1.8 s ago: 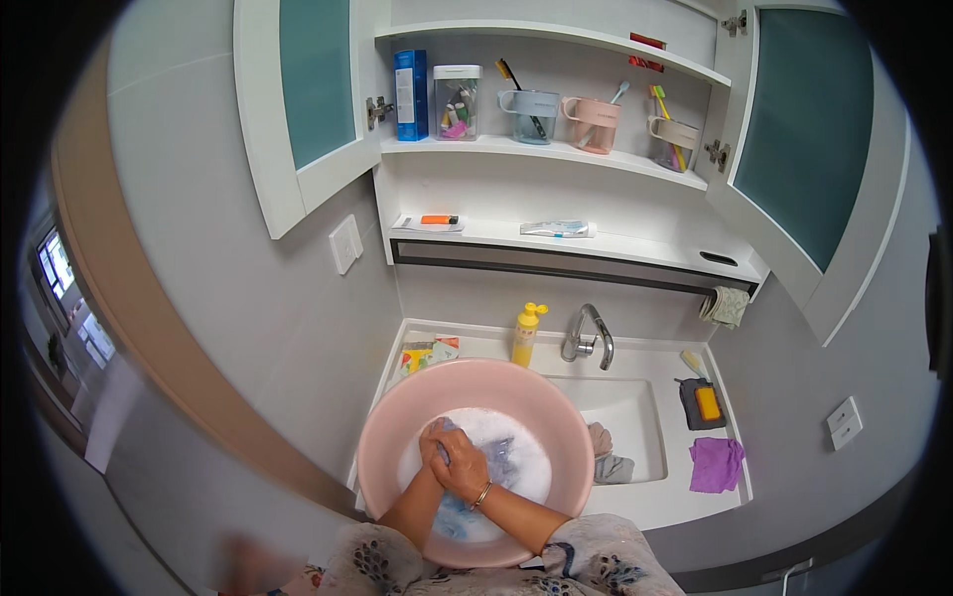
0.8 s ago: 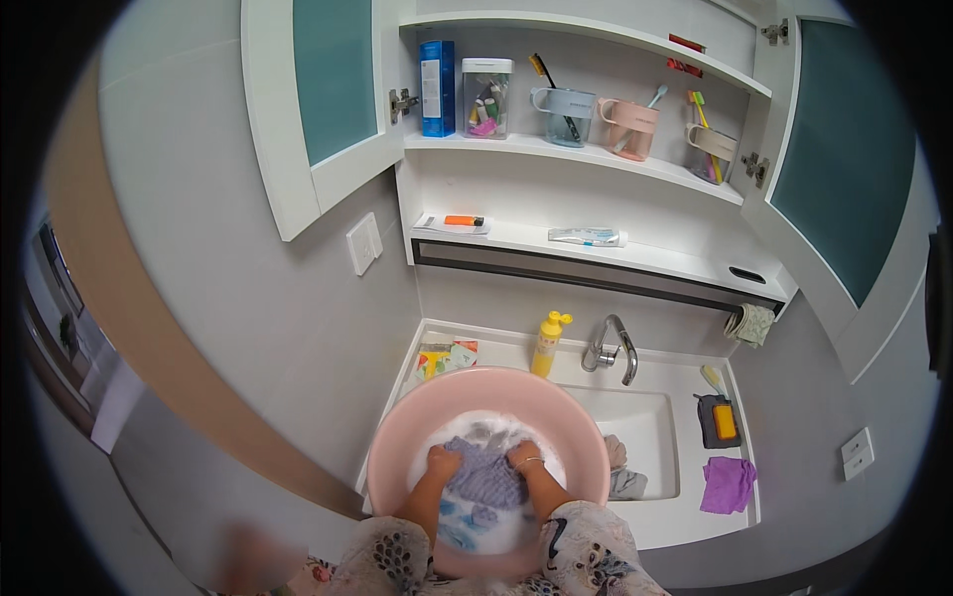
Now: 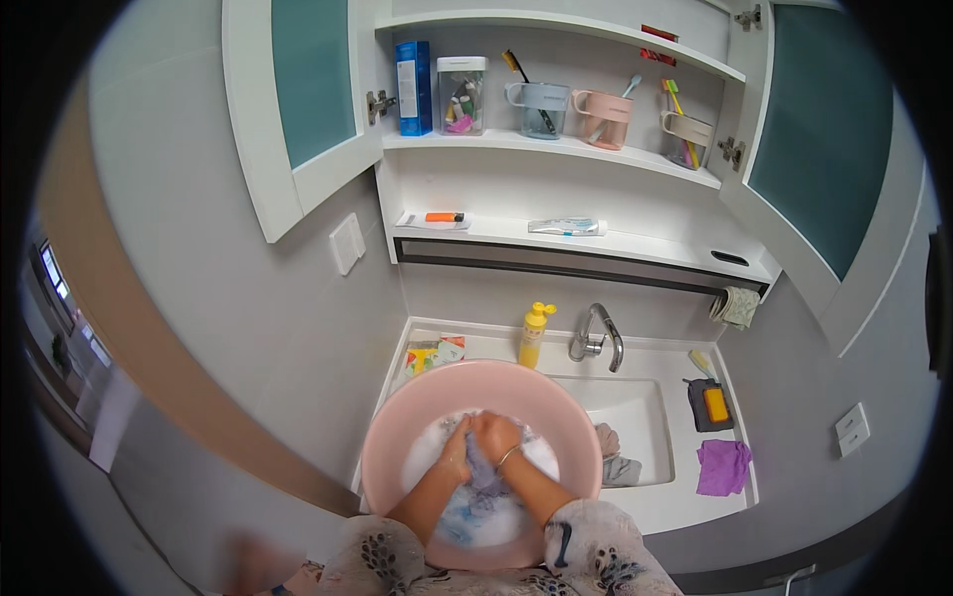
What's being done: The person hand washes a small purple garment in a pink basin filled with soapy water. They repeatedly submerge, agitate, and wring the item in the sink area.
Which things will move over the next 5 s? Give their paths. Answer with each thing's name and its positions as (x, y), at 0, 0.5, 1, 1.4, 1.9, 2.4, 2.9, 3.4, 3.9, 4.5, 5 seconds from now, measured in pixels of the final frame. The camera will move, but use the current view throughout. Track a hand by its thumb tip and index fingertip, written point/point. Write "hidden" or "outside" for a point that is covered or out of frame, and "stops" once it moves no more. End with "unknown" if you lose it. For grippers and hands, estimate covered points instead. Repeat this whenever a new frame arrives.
small purple garment: (481, 463) (486, 481) (490, 461) (482, 447) (483, 453) (482, 434) (483, 437) (495, 444) (484, 446) (480, 463) (468, 461)
left hand: (465, 421)/(483, 424) (459, 423)/(473, 423) (469, 419)/(476, 424) (450, 455)/(434, 452) (443, 444)/(437, 442) (422, 408)/(427, 405) (429, 420)/(425, 403) (452, 473)/(447, 451) (425, 421)/(433, 411) (454, 432)/(468, 434) (440, 429)/(449, 422)
right hand: (474, 421)/(482, 429) (465, 423)/(470, 433) (498, 400)/(502, 415) (516, 433)/(522, 415) (527, 431)/(535, 433) (532, 395)/(537, 382) (542, 401)/(540, 383) (539, 407)/(547, 406) (538, 429)/(533, 425) (479, 436)/(483, 428) (483, 439)/(473, 430)

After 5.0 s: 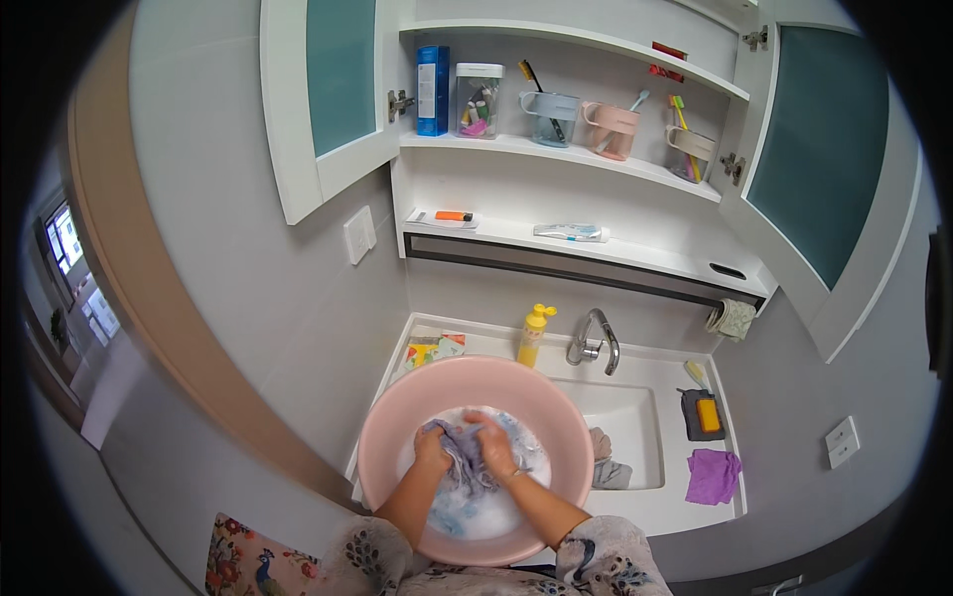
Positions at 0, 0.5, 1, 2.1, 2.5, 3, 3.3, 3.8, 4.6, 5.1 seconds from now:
small purple garment: (463, 454) (478, 447) (479, 470) (470, 450) (475, 449) (480, 468) (477, 453) stops
left hand: (437, 422)/(447, 416) (448, 426)/(469, 430) (457, 444)/(451, 436) (445, 409)/(449, 405) (454, 423)/(461, 420) (469, 423)/(477, 426) (455, 429)/(452, 427) (451, 423)/(460, 424) (481, 432)/(475, 433) (462, 407)/(464, 422)
right hand: (479, 433)/(470, 424) (442, 435)/(455, 437) (487, 447)/(490, 439) (477, 444)/(486, 432) (450, 435)/(460, 435) (469, 414)/(476, 421) (484, 428)/(497, 428) (448, 445)/(455, 436) (512, 402)/(517, 406) (495, 427)/(493, 420)

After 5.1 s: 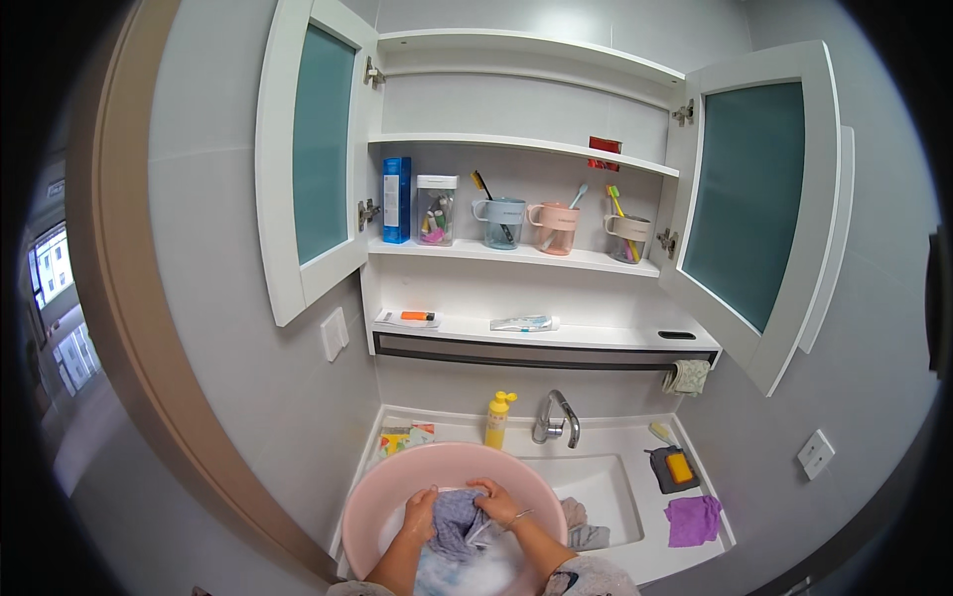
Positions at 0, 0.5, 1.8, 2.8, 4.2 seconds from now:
small purple garment: (459, 523) (473, 526) (459, 524) (452, 543) (449, 533)
left hand: (436, 487)/(439, 501) (434, 494)/(454, 497) (439, 498)/(436, 488) (438, 523)/(433, 519) (428, 502)/(441, 504)
right hand: (469, 504)/(466, 497) (422, 509)/(428, 516) (480, 486)/(480, 479) (473, 519)/(480, 511) (447, 504)/(444, 507)

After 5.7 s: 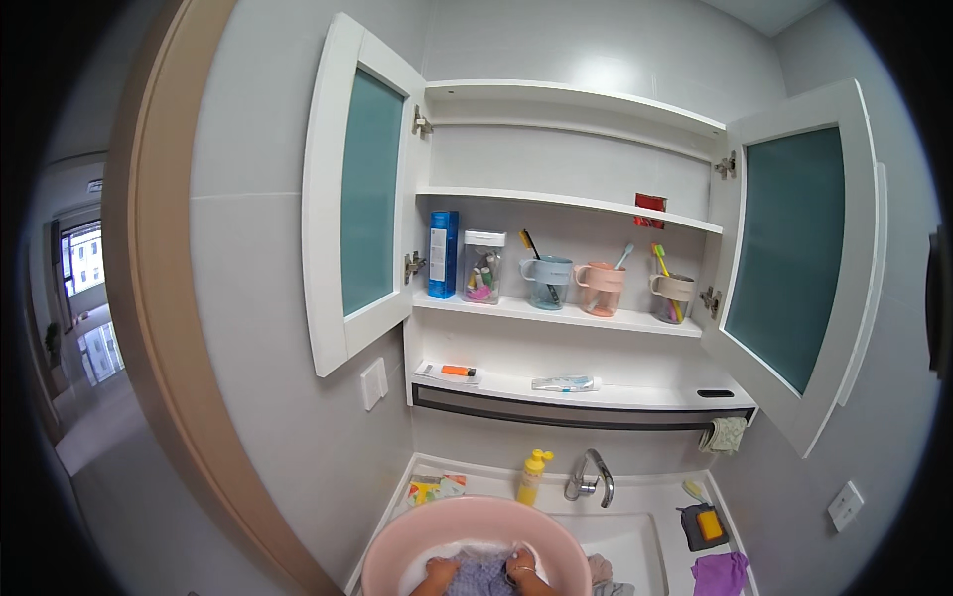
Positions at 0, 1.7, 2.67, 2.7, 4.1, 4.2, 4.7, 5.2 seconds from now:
small purple garment: (481, 575) (485, 565) (481, 581) (483, 578) (475, 571) (472, 571) (478, 574) (502, 573)
left hand: (460, 556)/(466, 558) (446, 543)/(462, 546) (487, 560)/(488, 555) (486, 563)/(485, 558) (447, 550)/(460, 553) (449, 550)/(463, 554) stops
right hand: (485, 552)/(485, 557) (450, 553)/(449, 555) (489, 559)/(495, 562) (494, 556)/(497, 558) (485, 552)/(485, 558) (479, 552)/(479, 556) (469, 540)/(475, 547) (453, 561)/(457, 563)

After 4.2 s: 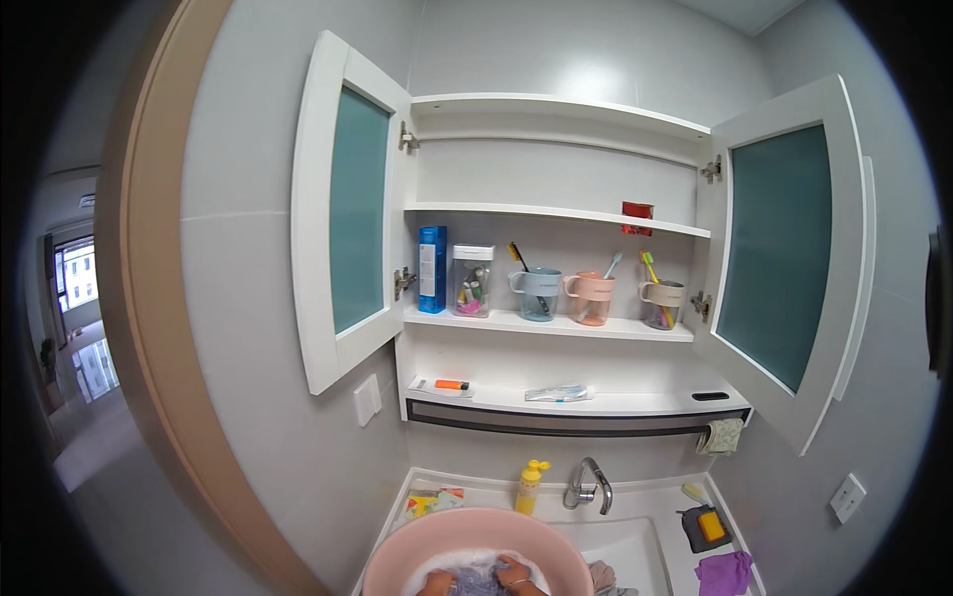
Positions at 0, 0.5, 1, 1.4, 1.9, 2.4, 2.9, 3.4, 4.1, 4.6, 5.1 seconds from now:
small purple garment: (475, 581) (480, 584) (504, 583) (468, 581) (489, 581) (489, 590) (484, 580) (482, 579) (489, 580) (467, 584) (497, 574)
left hand: (451, 561)/(465, 565) (452, 558)/(469, 562) (458, 560)/(472, 564) (451, 564)/(459, 566) (461, 562)/(469, 560) (478, 559)/(487, 559) (462, 554)/(470, 556) (458, 558)/(468, 562) (457, 552)/(467, 553) (451, 562)/(463, 559) (471, 558)/(489, 555)
right hand: (481, 562)/(481, 566) (470, 551)/(477, 558) (455, 572)/(459, 573) (487, 568)/(490, 565) (445, 570)/(450, 569) (479, 545)/(483, 555) (496, 554)/(502, 560) (441, 575)/(446, 573) (491, 542)/(492, 548) (470, 565)/(469, 560) (458, 564)/(465, 564)

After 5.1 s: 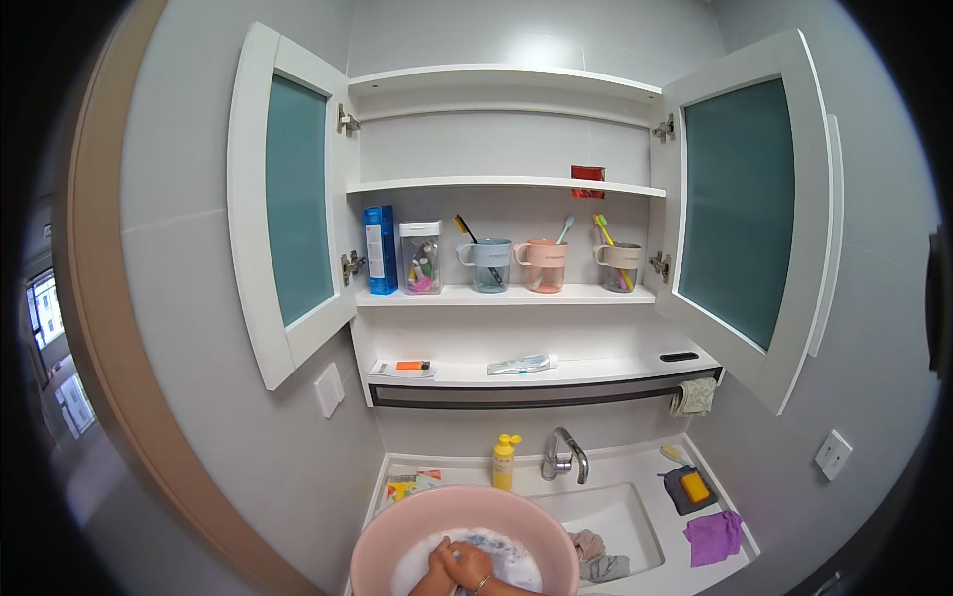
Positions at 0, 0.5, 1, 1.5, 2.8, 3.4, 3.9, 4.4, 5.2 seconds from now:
small purple garment: (485, 554) (465, 571) (479, 575) (476, 559) (467, 561) (478, 560) (474, 555) (470, 590) (471, 574)
left hand: (458, 540)/(475, 536) (450, 534)/(457, 531) (466, 531)/(481, 535) (454, 537)/(447, 526) (440, 589)/(440, 570) (465, 577)/(453, 564) (433, 548)/(425, 538) (430, 592)/(431, 581) (450, 533)/(463, 536)
right hand: (445, 548)/(453, 547) (452, 543)/(456, 543) (447, 548)/(452, 552) (493, 545)/(498, 539) (519, 580)/(512, 572) (507, 534)/(507, 538) (505, 527)/(508, 518) (512, 586)/(515, 578) (461, 533)/(462, 535)

